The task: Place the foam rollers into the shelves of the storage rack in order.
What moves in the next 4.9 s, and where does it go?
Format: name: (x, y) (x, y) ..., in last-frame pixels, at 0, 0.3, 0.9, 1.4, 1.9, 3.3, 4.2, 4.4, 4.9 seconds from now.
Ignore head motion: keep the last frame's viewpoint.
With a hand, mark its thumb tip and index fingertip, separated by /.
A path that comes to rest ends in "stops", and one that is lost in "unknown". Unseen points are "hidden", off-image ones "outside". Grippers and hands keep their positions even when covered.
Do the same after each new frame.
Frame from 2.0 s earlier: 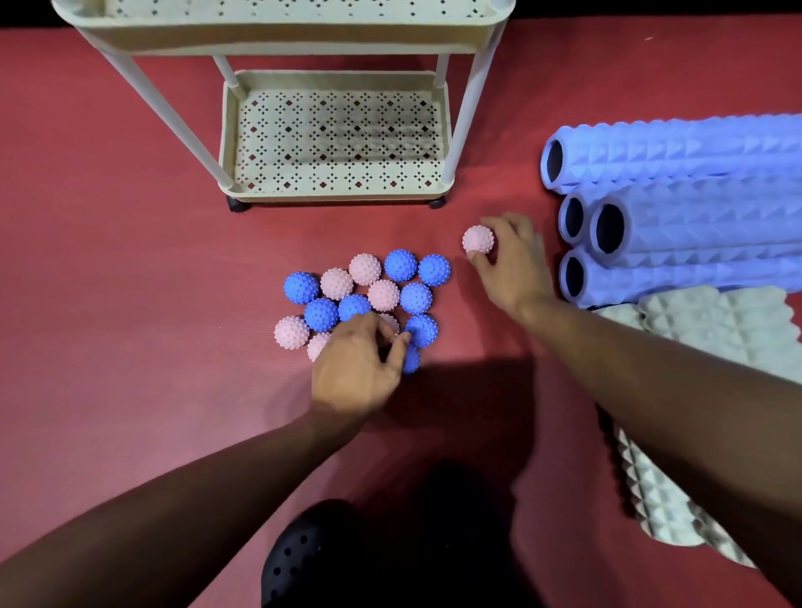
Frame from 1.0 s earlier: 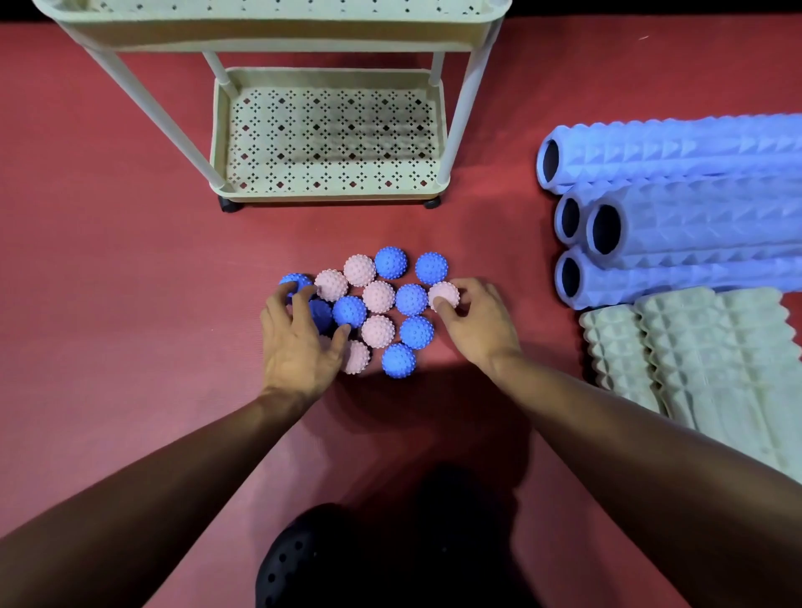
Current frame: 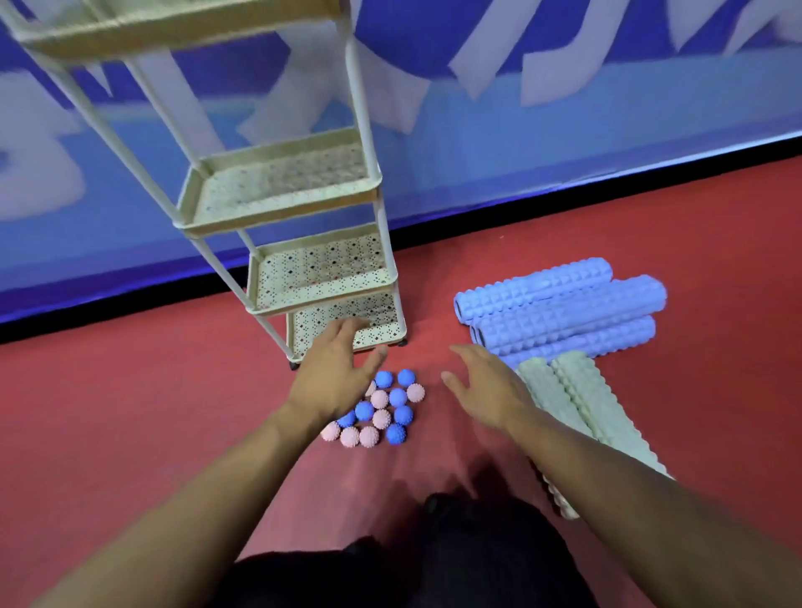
blue foam roller: (573, 316) (573, 316) (573, 316) (573, 316) (583, 322) (359, 315) (346, 352) (349, 355) (369, 359)
left hand: (383, 346)/(368, 320) (421, 387)/(392, 347) (441, 386)/(412, 347) (441, 330)/(424, 314) (430, 324)/(415, 312) (273, 351)/(257, 348) (325, 376)/(306, 322) (331, 377)/(314, 331) (357, 368)/(338, 335)
right hand: (447, 370)/(453, 343) (479, 385)/(485, 342) (500, 378)/(504, 335) (486, 340)/(498, 313) (482, 348)/(486, 311) (370, 231)/(410, 262) (389, 271)/(387, 295) (390, 270)/(386, 296) (379, 343)/(397, 346)

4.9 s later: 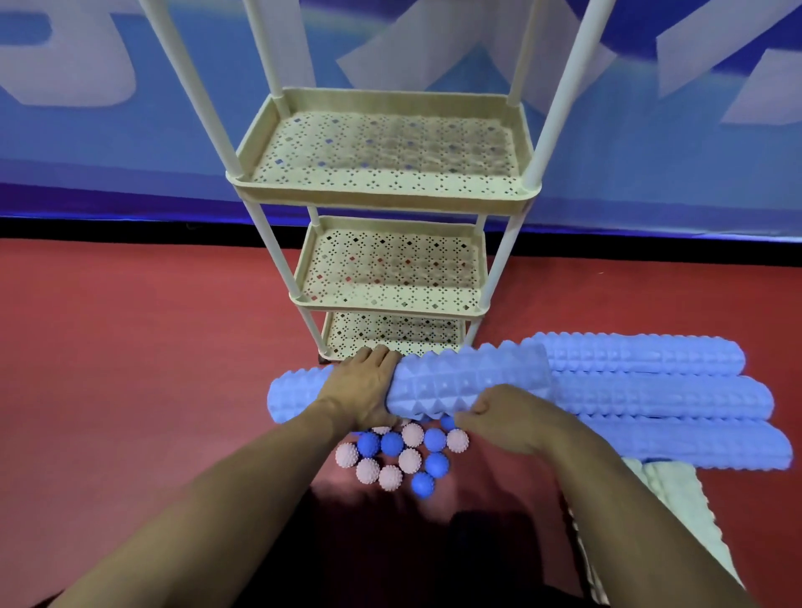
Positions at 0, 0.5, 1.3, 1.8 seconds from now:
blue foam roller: (411, 384) (434, 383) (432, 359) (399, 348)
left hand: (409, 419)/(394, 365) (421, 409)/(423, 359) (418, 373)/(425, 324) (380, 364)/(393, 327)
right hand: (457, 413)/(486, 433) (449, 413)/(461, 399) (452, 418)/(456, 406) (436, 402)/(447, 391)

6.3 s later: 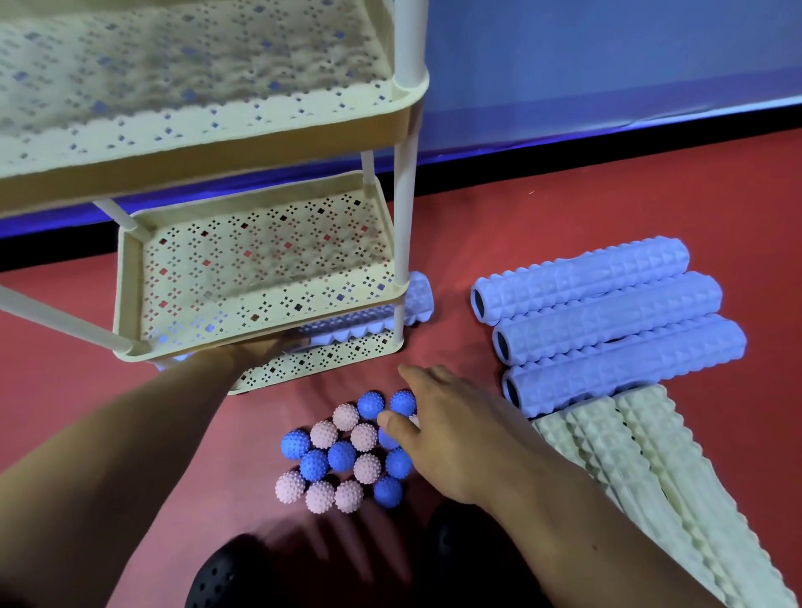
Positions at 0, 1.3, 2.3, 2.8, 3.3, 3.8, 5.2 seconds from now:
blue foam roller: (580, 278) (574, 283) (588, 225) hidden hidden hidden (368, 452)
left hand: (328, 329)/(304, 320) (410, 407)/(388, 369) (425, 397)/(386, 351) outside unknown
right hand: (386, 408)/(401, 376) (489, 323)/(497, 283) (492, 243)/(562, 177) unknown

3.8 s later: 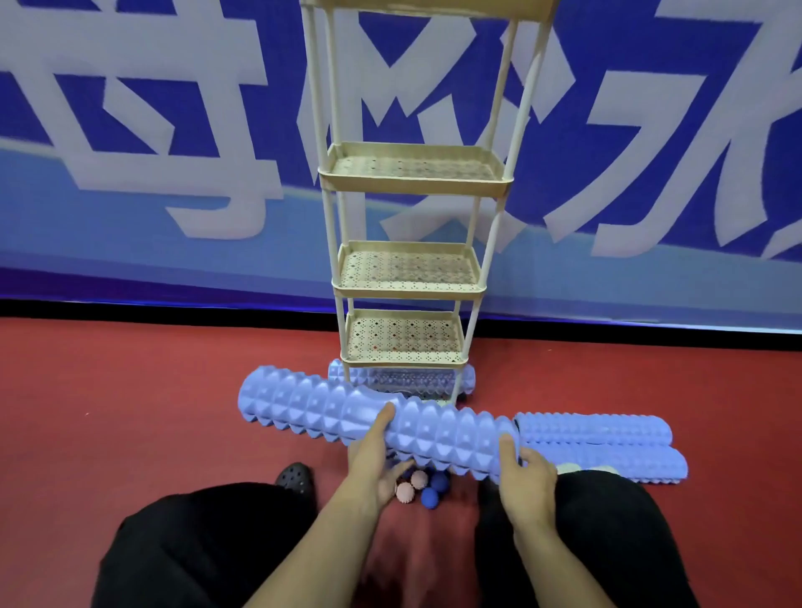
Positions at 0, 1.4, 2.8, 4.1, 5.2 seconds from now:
blue foam roller: (380, 421) (449, 399) (399, 383) (396, 378) (380, 372)
left hand: (398, 408)/(400, 420) (341, 368)/(334, 376) (343, 328)/(343, 332) (346, 330)/(345, 330) (338, 388)/(307, 358)
right hand: (508, 431)/(504, 467) (449, 378)/(460, 382) (406, 369)/(400, 380) (400, 381)/(416, 386) (437, 384)/(445, 369)

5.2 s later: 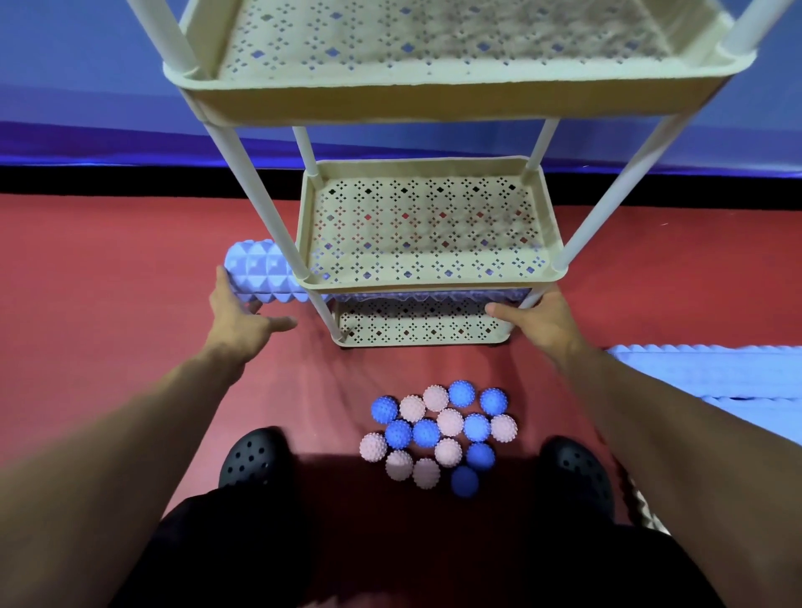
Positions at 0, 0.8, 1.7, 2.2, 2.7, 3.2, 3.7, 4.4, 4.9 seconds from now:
blue foam roller: (382, 286) (314, 306) stops
blue foam roller: (739, 416) (739, 416) (759, 428) (764, 423) (779, 406) (693, 332) (531, 351) (578, 322) (594, 309)
left hand: (300, 328)/(238, 268) (343, 347)/(275, 299) (646, 439)/(614, 402) (681, 415)/(648, 424) (676, 377)/(654, 400) (444, 311)/(441, 306) (256, 322)/(274, 312) (271, 252)/(290, 238) (148, 179)/(226, 188)
right hand: (491, 314)/(506, 284) (534, 351)/(572, 292) (676, 455)/(679, 417) (685, 457)/(690, 400) (729, 432)/(733, 361) (740, 385)/outside (693, 305)/(625, 330) (641, 266)/(581, 304) (611, 244)/(579, 281)

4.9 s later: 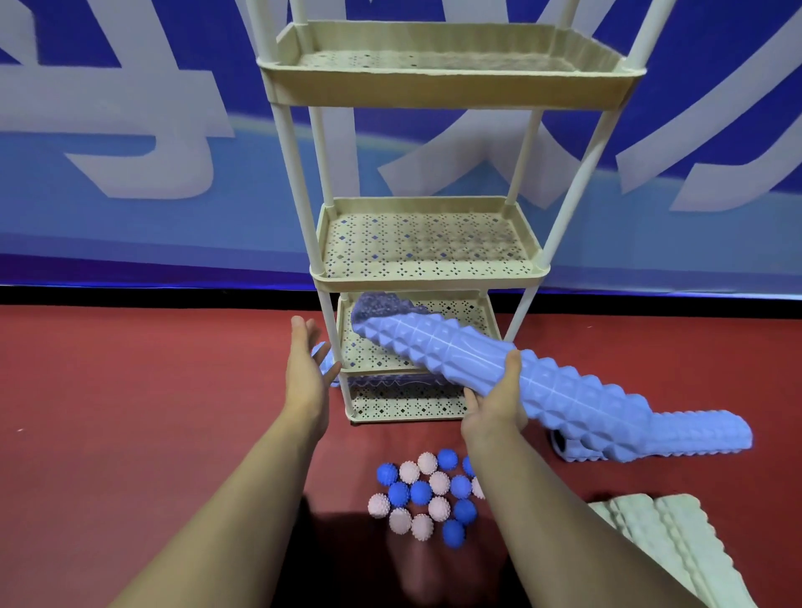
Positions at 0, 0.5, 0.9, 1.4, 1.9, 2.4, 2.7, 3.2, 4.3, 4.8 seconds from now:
blue foam roller: (501, 375) (440, 344) (422, 334) (405, 332) (393, 314) (409, 308) (420, 307) (411, 306) stops
blue foam roller: (664, 434) (664, 434) (664, 434) (664, 434) (664, 434) (664, 434) (664, 434) (664, 434) (646, 436) (588, 402)
left hand: (301, 319)/(320, 318) (368, 343)/(331, 295) (364, 347)/(325, 302) (366, 349)/(323, 301) (365, 350)/(323, 305) (376, 350)/(336, 304) (381, 350)/(338, 306) (449, 357)/(407, 313) (538, 394)/(505, 363) (562, 405)/(528, 372)
right hand: (505, 344)/(501, 363) (449, 327)/(447, 346) (425, 318)/(428, 340) (407, 317)/(403, 342) (400, 309)/(405, 330) (427, 312)/(429, 319) (439, 312)/(442, 323) (473, 362)/(479, 354) (563, 438)/(570, 426) (599, 395)/(607, 380)

